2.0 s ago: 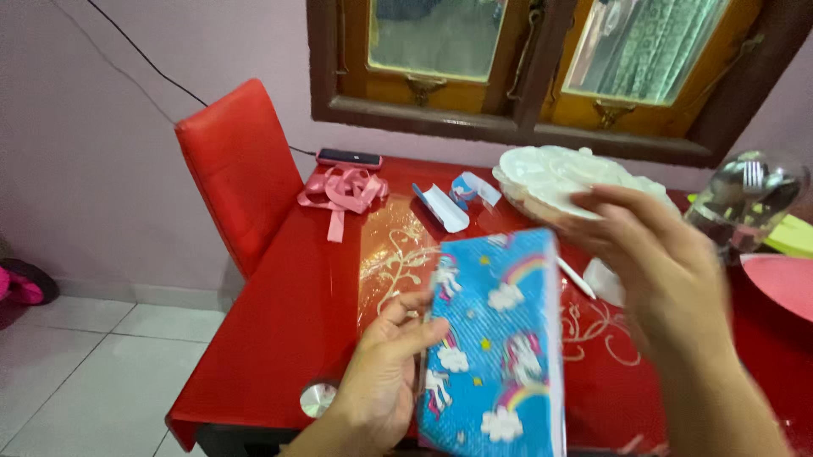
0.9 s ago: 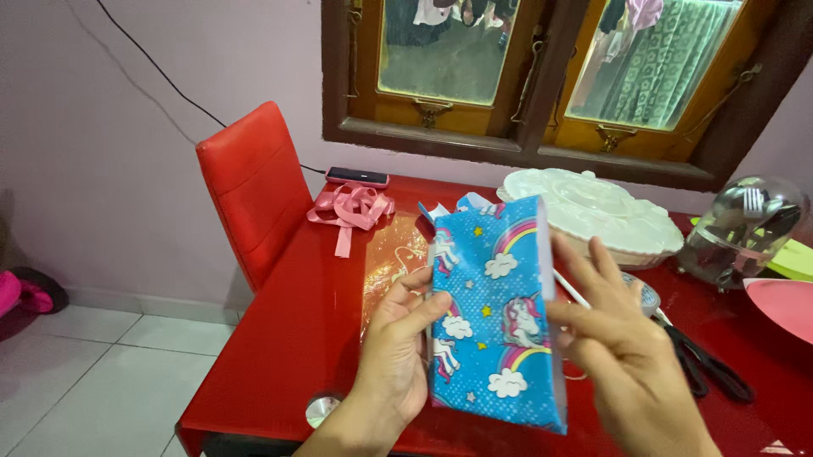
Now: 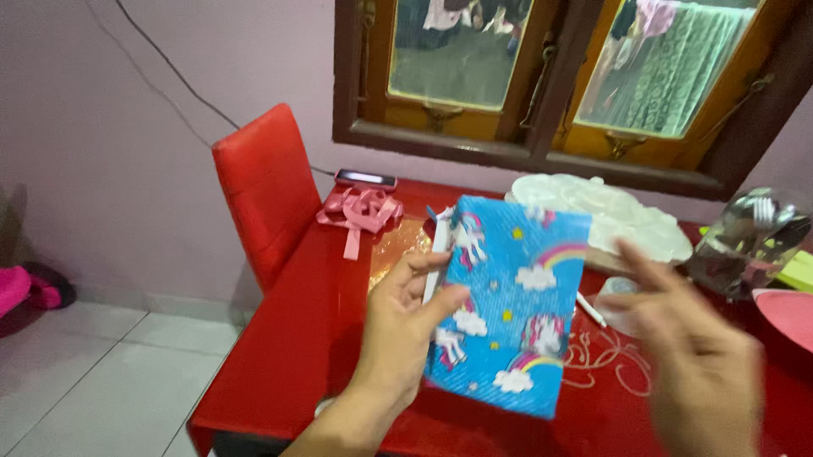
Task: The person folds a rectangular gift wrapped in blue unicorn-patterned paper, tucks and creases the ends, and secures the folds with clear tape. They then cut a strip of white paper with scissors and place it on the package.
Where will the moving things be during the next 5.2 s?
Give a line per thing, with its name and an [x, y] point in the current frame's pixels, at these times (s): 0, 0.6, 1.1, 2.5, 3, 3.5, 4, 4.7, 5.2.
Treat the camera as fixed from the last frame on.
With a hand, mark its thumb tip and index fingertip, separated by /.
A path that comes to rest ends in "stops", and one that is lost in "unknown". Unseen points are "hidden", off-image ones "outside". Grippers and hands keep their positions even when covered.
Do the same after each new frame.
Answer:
gift wrapped in blue unicorn paper: [506, 305] [514, 362] [492, 346] [454, 365] [456, 367] [461, 338] stops
left hand: [464, 290]/[455, 256] [491, 354]/[503, 316] [456, 343]/[469, 307] [390, 374]/[397, 366] [432, 376]/[417, 333] [433, 326]/[443, 320] [431, 321]/[443, 314] [440, 322]/[451, 303] [427, 327]/[447, 317]
right hand: [626, 308]/[599, 297] [565, 342]/[543, 294] [563, 348]/[553, 310] [519, 390]/[522, 380] [529, 386]/[526, 367] [528, 358]/[522, 333] [514, 342]/[524, 304] [516, 331]/[496, 318] [527, 340]/[503, 324]

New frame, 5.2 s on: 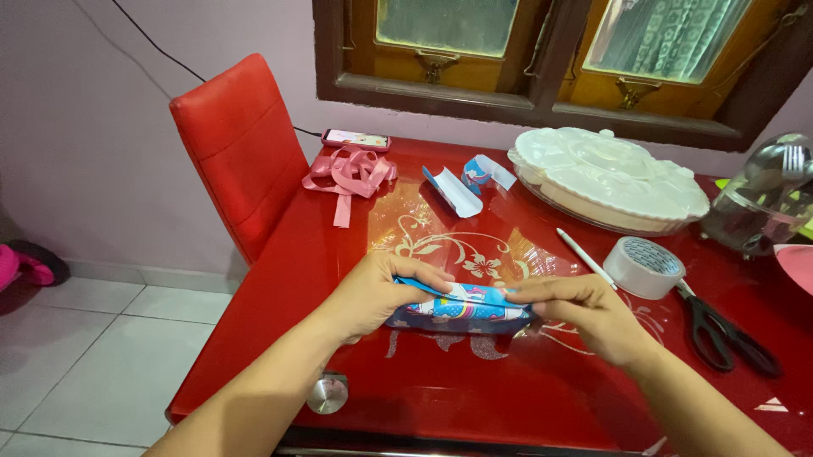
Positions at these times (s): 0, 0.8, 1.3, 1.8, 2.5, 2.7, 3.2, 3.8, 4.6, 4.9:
gift wrapped in blue unicorn paper: [460, 306] [457, 304] [458, 302] [459, 300] [463, 304] [467, 302] [474, 300] stops
strip of clear tape: hidden hidden hidden hidden hidden hidden [663, 439] [674, 451] [516, 294] [514, 294]
left hand: [426, 300]/[448, 289] [413, 314]/[431, 279] [398, 288]/[427, 281] [428, 322]/[420, 288] [456, 311]/[478, 291] [456, 307]/[476, 292] [454, 307]/[469, 290] [457, 308]/[471, 292] [456, 314]/[472, 301] [455, 314]/[474, 301]
right hand: [536, 311]/[509, 294] [527, 311]/[506, 291] [527, 310]/[507, 290] [525, 310]/[507, 291] [524, 310]/[505, 287] [545, 317]/[527, 282] outside/[695, 437] outside [531, 299]/[529, 306] [523, 297]/[525, 307]

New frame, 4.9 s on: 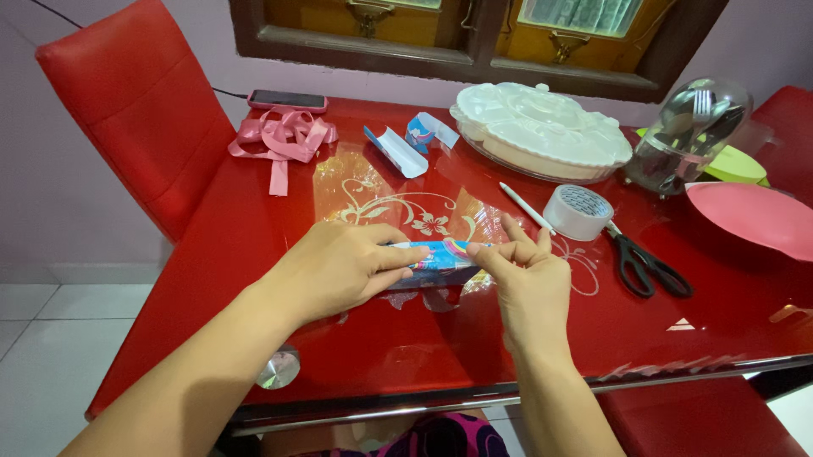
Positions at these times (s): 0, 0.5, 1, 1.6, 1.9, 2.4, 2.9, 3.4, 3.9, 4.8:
right hand: [471, 251]/[473, 260] [466, 257]/[474, 258] [456, 255]/[476, 263] [455, 257]/[475, 264] [462, 252]/[511, 225] [474, 259]/[494, 241] [477, 269]/[507, 242] [453, 272]/[455, 253] [440, 276]/[436, 258] [464, 287]/[464, 257]

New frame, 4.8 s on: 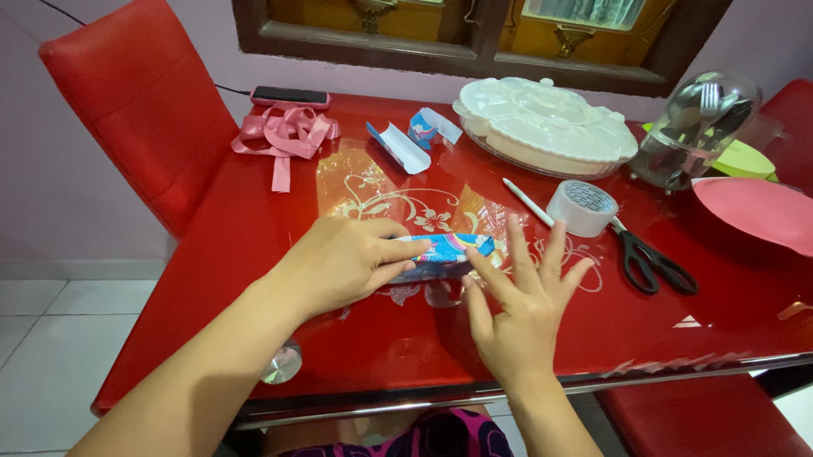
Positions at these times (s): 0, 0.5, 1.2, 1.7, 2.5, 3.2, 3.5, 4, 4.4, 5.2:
gift wrapped in blue unicorn paper: [428, 256] [429, 255] [438, 250] [441, 251] [439, 258] [408, 260] [405, 259] [413, 258] stops
strip of clear tape: hidden hidden [608, 359] [636, 361] [445, 154] [423, 191] [409, 199] [418, 265] [397, 268] [393, 266]
left hand: [410, 266]/[423, 252] [408, 265]/[424, 250] [420, 261]/[435, 246] [419, 265]/[435, 247] [413, 282]/[441, 251] [373, 283]/[393, 251] [376, 282]/[372, 255] [374, 284]/[367, 258] [378, 287]/[372, 262] [380, 285]/[373, 262]
right hand: [465, 282]/[466, 252] [608, 309]/[607, 283] [622, 357]/[618, 349] [661, 374]/[654, 372] [455, 271]/[465, 169] [421, 285]/[441, 218] [410, 281]/[423, 221] [446, 252]/[445, 258] [417, 257]/[421, 266] [412, 258]/[419, 263]

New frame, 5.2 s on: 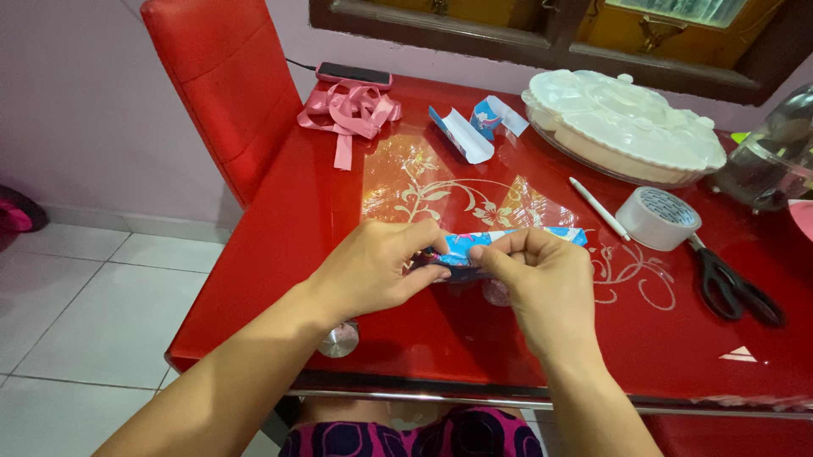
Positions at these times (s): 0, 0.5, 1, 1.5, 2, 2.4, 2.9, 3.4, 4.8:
left hand: [444, 274]/[439, 250] [443, 275]/[439, 249] [444, 274]/[456, 256] [444, 273]/[451, 260] [442, 275]/[449, 261] [441, 273]/[450, 257] [444, 272]/[440, 238] stops
right hand: [477, 250]/[484, 257] [473, 251]/[482, 259] [473, 252]/[482, 258] [472, 253]/[486, 256] [478, 257]/[536, 207] [477, 258]/[538, 205] [469, 271]/[475, 258] [453, 270]/[456, 257] [467, 285]/[466, 267]

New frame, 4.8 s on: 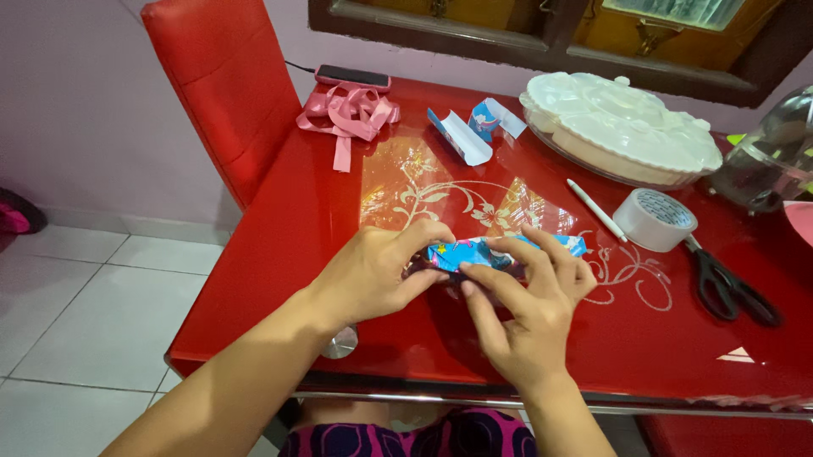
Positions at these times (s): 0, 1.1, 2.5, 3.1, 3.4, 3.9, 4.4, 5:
gift wrapped in blue unicorn paper: [485, 255] [496, 252] [518, 240] [497, 282] [496, 285] [494, 281] [493, 275] [502, 225]
left hand: [443, 277]/[445, 239] [447, 273]/[449, 232] [463, 228]/[430, 190] [446, 280]/[448, 206] [454, 274]/[460, 190] [435, 293]/[445, 243] [440, 280]/[446, 251] [449, 245]/[449, 216]
right hand: [467, 287]/[465, 269] [531, 292]/[562, 242] [573, 242]/[572, 231] [551, 278]/[557, 293] [542, 300]/[541, 297] [546, 308]/[540, 284] [552, 292]/[532, 259] [550, 280]/[585, 205]

